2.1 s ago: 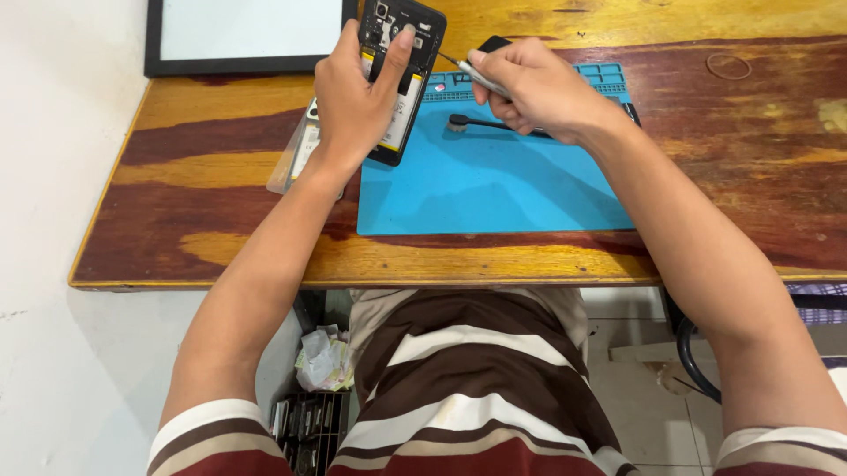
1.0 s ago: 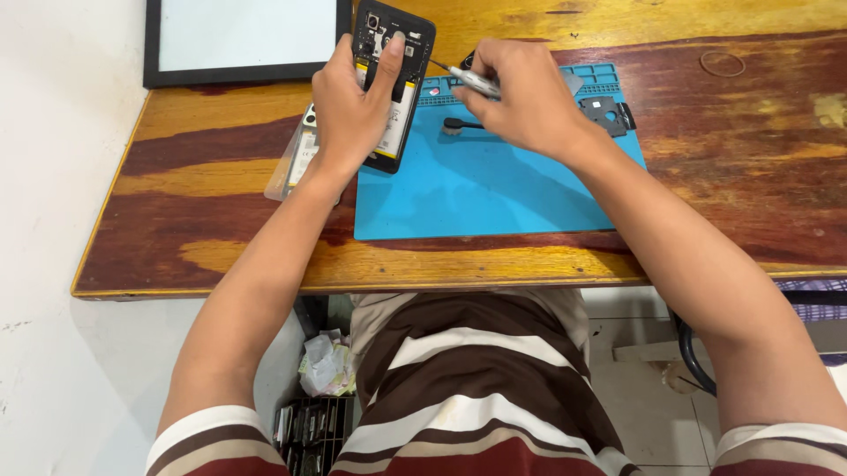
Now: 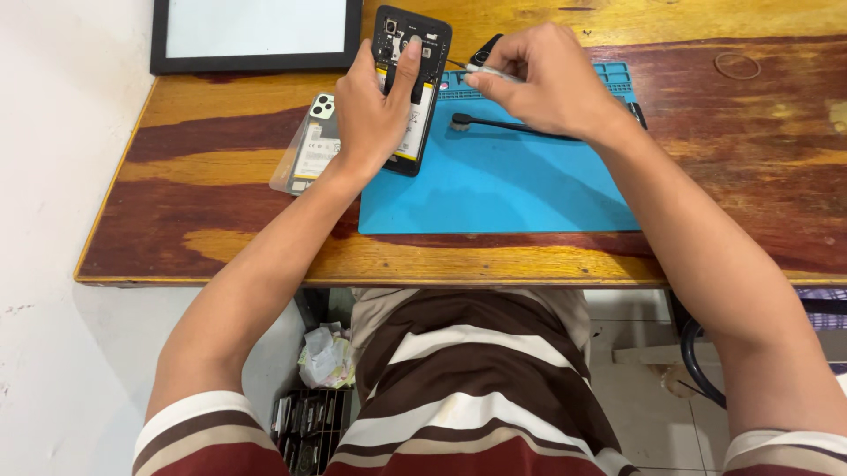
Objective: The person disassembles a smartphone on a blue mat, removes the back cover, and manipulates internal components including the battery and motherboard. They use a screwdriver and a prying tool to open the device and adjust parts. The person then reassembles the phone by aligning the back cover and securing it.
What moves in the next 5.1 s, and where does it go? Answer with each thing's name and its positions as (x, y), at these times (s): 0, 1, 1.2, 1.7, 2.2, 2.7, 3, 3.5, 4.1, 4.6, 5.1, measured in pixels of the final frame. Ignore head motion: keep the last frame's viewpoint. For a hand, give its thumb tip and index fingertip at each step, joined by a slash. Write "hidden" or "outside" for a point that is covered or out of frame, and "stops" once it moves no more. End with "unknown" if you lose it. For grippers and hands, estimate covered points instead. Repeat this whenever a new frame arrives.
opened black smartphone with exposed battery: (408, 91) (423, 94) (422, 93) (400, 91) (388, 66) (361, 38) (390, 69) (403, 78) (409, 81) (415, 83) (416, 81)
silver precision screwdriver: (495, 75) hidden hidden (474, 94) (451, 116) (458, 110) (459, 95) (454, 74) (473, 79) stops
left hand: (417, 49)/(405, 68) (435, 49)/(415, 76) (429, 45)/(414, 75) (383, 28)/(402, 80) (355, 17)/(394, 58) (367, 20)/outside (400, 63)/(423, 59) (398, 98)/(434, 61) (415, 108)/(445, 83) (422, 111)/(440, 96) (422, 109)/(439, 92)
right hand: (472, 79)/(492, 84) (473, 79)/(479, 79) (469, 77)/(472, 73) (440, 85)/(456, 106) (427, 121)/(437, 132) (436, 118)/(437, 113) (451, 107)/(449, 97) (453, 79)/(456, 61) (456, 74)/(458, 62) (453, 88)/(476, 72) (451, 77)/(462, 80)

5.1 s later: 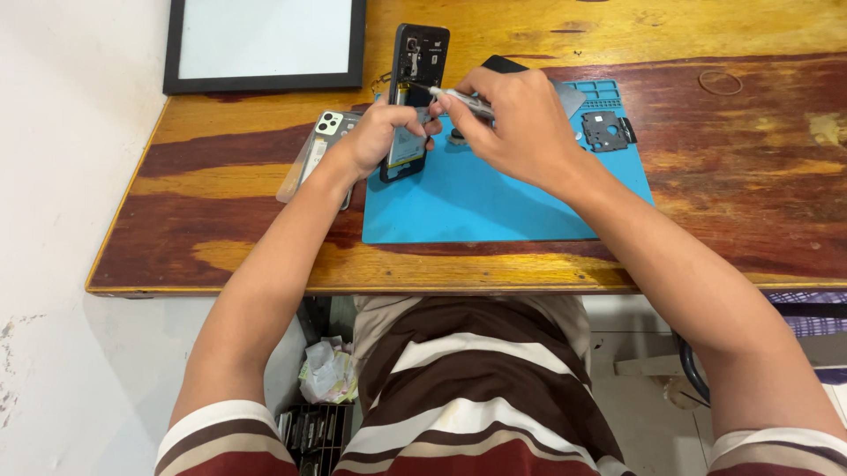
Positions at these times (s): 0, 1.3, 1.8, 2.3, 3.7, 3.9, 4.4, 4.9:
opened black smartphone with exposed battery: (413, 100) (416, 103) (421, 107) (420, 106) (413, 104) (420, 109) (417, 103) (409, 171)
silver precision screwdriver: (466, 102) (473, 91) (466, 88) (473, 91) (491, 73) (491, 75) (490, 73) (548, 33)
left hand: (419, 126)/(435, 111) (420, 130)/(437, 112) (426, 125)/(447, 108) (423, 131)/(439, 110) (414, 132)/(439, 108) (420, 138)/(441, 118) (416, 127)/(443, 106) (432, 169)/(430, 162)
right hand: (445, 97)/(456, 99) (451, 94)/(465, 82) (465, 68)/(485, 103) (449, 94)/(472, 86) (472, 71)/(479, 64) (470, 72)/(478, 66) (472, 79)/(511, 63) (526, 31)/(547, 34)

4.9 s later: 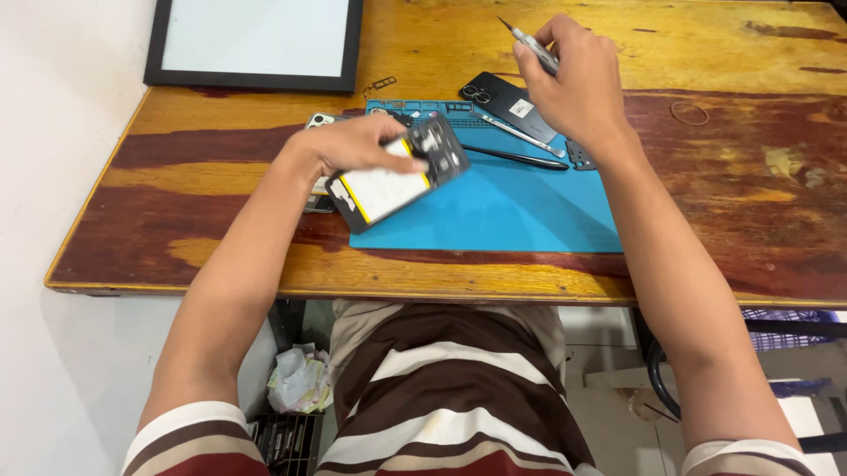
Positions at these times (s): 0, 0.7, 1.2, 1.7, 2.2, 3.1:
opened black smartphone with exposed battery: (397, 173) (425, 199) (429, 201) (429, 201) (429, 201) (428, 194)
silver precision screwdriver: (539, 52) (505, 110) (503, 115) (501, 116) (493, 115) (483, 122)
left hand: (422, 172)/(419, 166) (447, 208)/(462, 170) (375, 115)/(339, 108) (354, 166)/(311, 144) (409, 138)/(397, 100) (416, 227)/(430, 169)
right hand: (519, 47)/(538, 52) (493, 115)/(505, 109) (499, 127)/(512, 114) (499, 124)/(516, 117) (488, 126)/(495, 114) (511, 155)/(520, 154)

